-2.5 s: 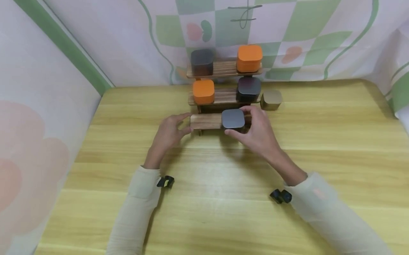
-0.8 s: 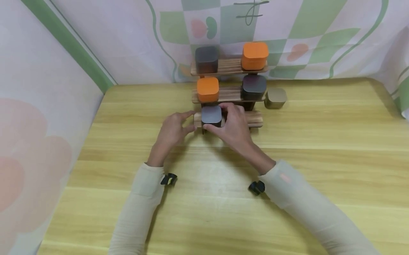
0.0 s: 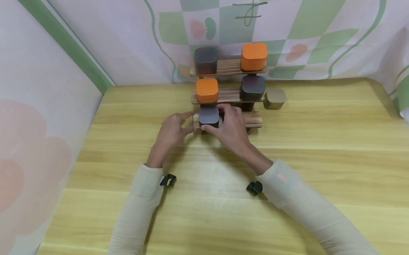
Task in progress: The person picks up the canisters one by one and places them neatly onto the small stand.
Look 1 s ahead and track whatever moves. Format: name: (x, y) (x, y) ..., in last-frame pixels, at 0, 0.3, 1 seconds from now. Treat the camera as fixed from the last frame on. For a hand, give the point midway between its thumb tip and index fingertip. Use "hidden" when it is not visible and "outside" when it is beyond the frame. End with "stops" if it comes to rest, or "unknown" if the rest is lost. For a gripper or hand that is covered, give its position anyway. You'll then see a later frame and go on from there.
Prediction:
right hand: (218, 116) (220, 117) (229, 118)

